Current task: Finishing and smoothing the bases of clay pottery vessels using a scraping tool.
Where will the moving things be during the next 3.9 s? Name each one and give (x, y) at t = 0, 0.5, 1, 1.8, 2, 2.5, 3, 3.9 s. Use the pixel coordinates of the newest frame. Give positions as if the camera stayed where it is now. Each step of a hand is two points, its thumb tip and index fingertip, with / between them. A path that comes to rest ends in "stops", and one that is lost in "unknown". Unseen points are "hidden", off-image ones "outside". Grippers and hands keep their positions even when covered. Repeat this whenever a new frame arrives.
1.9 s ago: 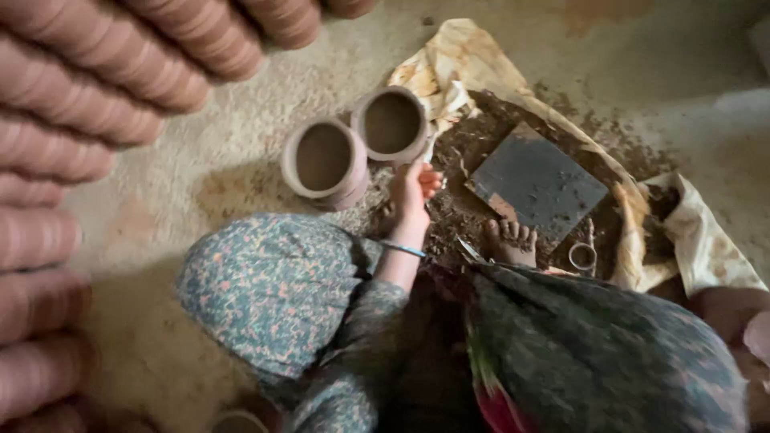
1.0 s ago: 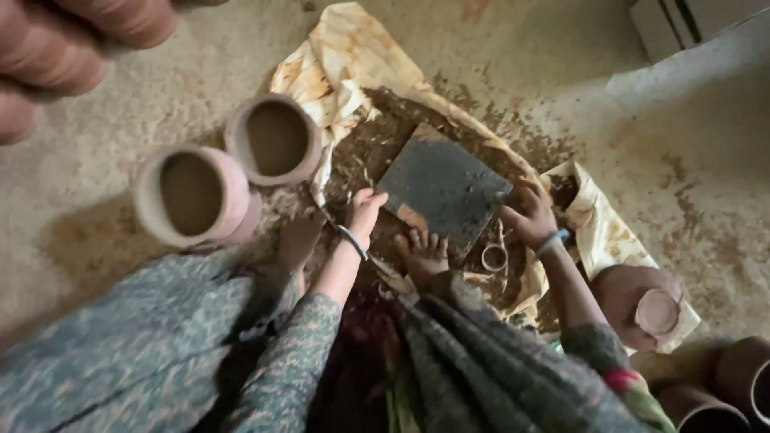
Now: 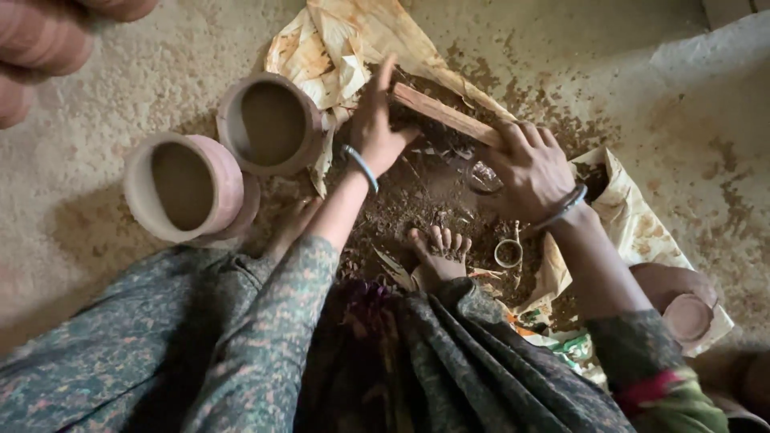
dark square tile: (445, 123) (434, 174) (423, 184) (434, 193) stops
round clay pot: (184, 189) (184, 189) (184, 189) (183, 186) (179, 208) (395, 162) (444, 196) (436, 187)
metal ring scraper: (486, 176) hidden hidden (467, 191) (415, 198) (510, 227) (476, 143) (500, 178)
left hand: (419, 123)/(390, 55) (401, 166)/(393, 145) (391, 152)/(373, 132) (211, 188)/(208, 191) (109, 183)/(123, 187) (421, 197)/(409, 182) (421, 237)/(423, 232) (430, 230)/(427, 233)
right hand: (474, 200)/(483, 150) (460, 237)/(472, 194) (469, 184)/(466, 175) (454, 200)/(469, 178) (410, 209)/(413, 192) (518, 235)/(506, 207) (465, 168)/(463, 123) (483, 196)/(497, 160)

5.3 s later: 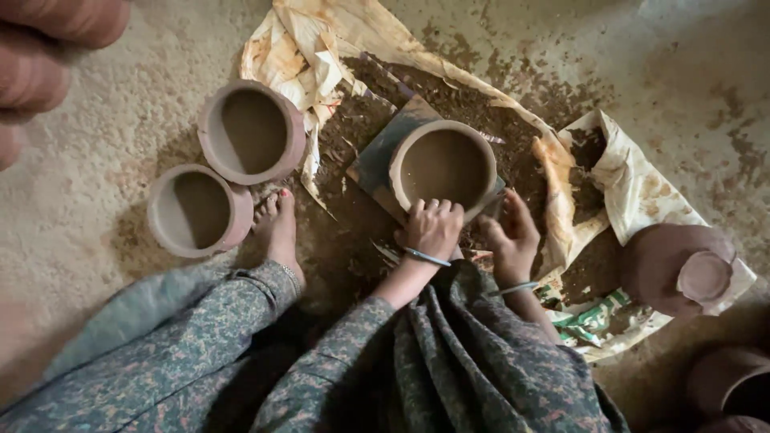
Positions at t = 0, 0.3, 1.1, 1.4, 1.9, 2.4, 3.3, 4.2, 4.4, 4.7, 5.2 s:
round clay pot: (443, 171) (447, 181) (447, 192) (447, 181) (437, 160) (446, 178) (438, 179) (436, 187) stops
metal ring scraper: (499, 216) (509, 171) (499, 157) (494, 150) (508, 201) (502, 189) (490, 163) (443, 130) (450, 135) (464, 146) (486, 162)
left hand: (456, 214)/(452, 214) (434, 227)/(435, 217) (440, 233)/(434, 234) (439, 227)/(438, 229) (458, 206)/(454, 204) (427, 223)/(429, 221) (433, 226)/(432, 227) (421, 233)/(426, 234) (426, 230)/(427, 236) (429, 236)/(426, 240) (431, 239)/(428, 238)
right hand: (490, 221)/(508, 193) (517, 177)/(515, 144) (416, 169)/(388, 161) (492, 174)/(478, 135) (511, 211)/(515, 183) (510, 149)/(496, 122) (480, 190)/(469, 151) (454, 127)/(431, 120) (420, 138)/(399, 127) (420, 164)/(399, 143) (485, 181)/(478, 148)

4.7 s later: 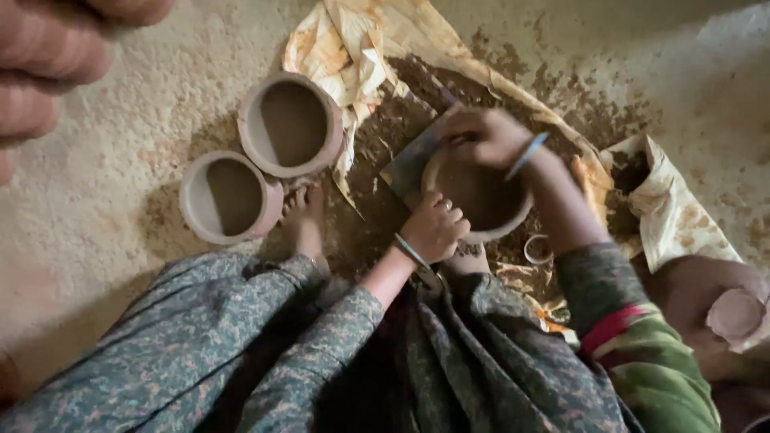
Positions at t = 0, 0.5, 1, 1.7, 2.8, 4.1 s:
round clay pot: (478, 189) (472, 189) (467, 182) (474, 184) (465, 180) (472, 180)
metal ring scraper: (508, 146) (529, 165) hidden hidden hidden hidden
left hand: (459, 232)/(456, 236) (461, 236)/(457, 235) (449, 221)/(452, 216) (456, 225)/(450, 230) (451, 220)/(458, 210) (454, 227)/(452, 227)
right hand: (463, 158)/(444, 135) (526, 183)/(521, 150) (553, 178)/(551, 152) (427, 176)/(405, 162) (545, 186)/(554, 153) (494, 140)/(477, 114)

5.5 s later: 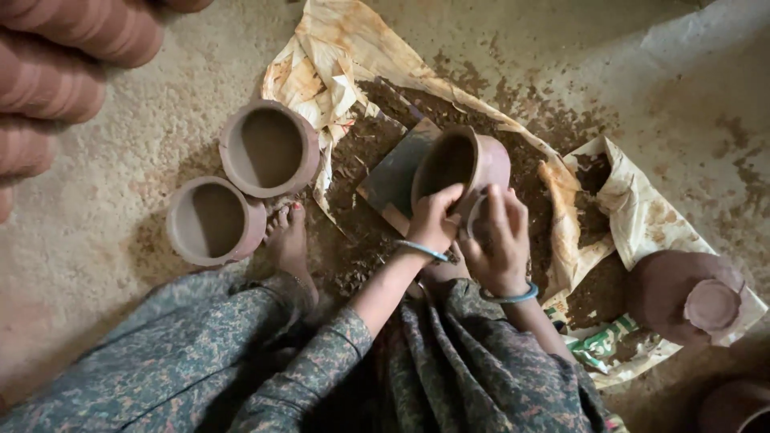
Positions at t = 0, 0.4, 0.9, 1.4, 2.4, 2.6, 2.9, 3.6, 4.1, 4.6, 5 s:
round clay pot: (461, 178) (450, 188) (447, 191) (442, 193) (448, 182) (444, 178) (442, 187) (442, 173) (441, 186) (447, 190) (434, 214)
metal ring scraper: (484, 219) (461, 159) (443, 140) (483, 207) (463, 194) (459, 184) (468, 166) (454, 170) (455, 177) (464, 153) (451, 177)
left hand: (469, 208)/(471, 195) (464, 236)/(459, 214) (463, 230)/(454, 212) (461, 212)/(460, 182) (455, 207)/(463, 179) (452, 202)/(457, 177) (461, 218)/(464, 205) (451, 196)/(455, 172) (456, 200)/(461, 187) (466, 225)/(461, 206) (458, 227)/(444, 221)
right hand: (472, 229)/(499, 186) (453, 177)/(457, 132) (433, 146)/(435, 121) (467, 205)/(488, 173) (443, 201)/(466, 161) (438, 189)/(464, 148) (444, 172)/(471, 142) (431, 178)/(460, 140) (435, 183)/(463, 149) (444, 161)/(466, 131) (480, 149)/(468, 147)

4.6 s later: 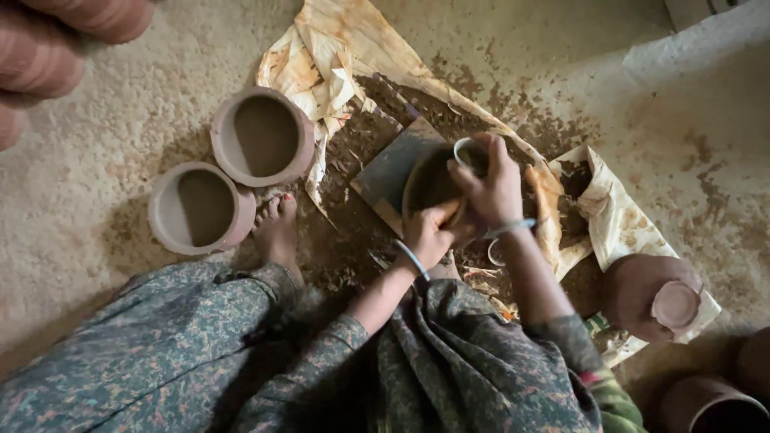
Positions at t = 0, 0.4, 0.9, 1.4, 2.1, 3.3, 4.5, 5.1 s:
round clay pot: (449, 192) (435, 215) (436, 203) (438, 200) (431, 206) (455, 218) (455, 235) (457, 232)
metal ring scraper: (472, 156) (460, 177) (442, 209) (508, 246) (452, 214) (480, 174) (486, 200) (472, 220)
left hand: (465, 228)/(461, 210) (458, 229)/(444, 222) (450, 238)/(440, 191) (448, 237)/(424, 182) (412, 181)/(415, 195) (442, 199)/(448, 207) (454, 202)/(462, 211) (445, 189)/(459, 200)
right hand: (452, 162)/(475, 136) (487, 155)/(475, 152) (426, 224)/(442, 176) (495, 255)/(500, 226) (437, 229)/(452, 182) (469, 178)/(475, 159) (467, 208)/(478, 182) (455, 228)/(480, 191)

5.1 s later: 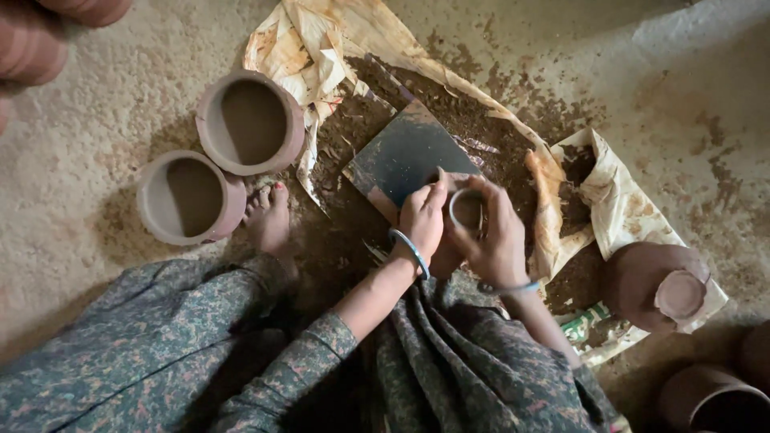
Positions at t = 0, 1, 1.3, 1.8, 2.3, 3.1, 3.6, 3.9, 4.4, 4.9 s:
round clay pot: (455, 224) (450, 238) (457, 249) (466, 215) (449, 208) (435, 195) (426, 197) (425, 193) (426, 196) (420, 181)
metal ring scraper: (469, 212) (478, 199) (480, 203) (483, 212) (464, 212) (470, 209) (466, 210) (477, 227) (437, 159) hidden
left hand: (441, 180)/(456, 190) (445, 203)/(447, 219) (458, 237)/(454, 246) (468, 238)/(466, 207) (462, 244)/(460, 203) (421, 173)/(417, 191) (406, 162)/(405, 182) (396, 158)/(404, 165) (400, 164)/(411, 179) (382, 149)/(393, 150)
right hand: (452, 221)/(477, 181) (462, 202)/(478, 176) (480, 200)/(459, 203) (471, 221)/(494, 177) (449, 228)/(466, 182) (450, 221)/(473, 178) (449, 221)/(461, 179) (457, 234)/(478, 199) (421, 172)/(436, 130) (421, 252)/(423, 226)

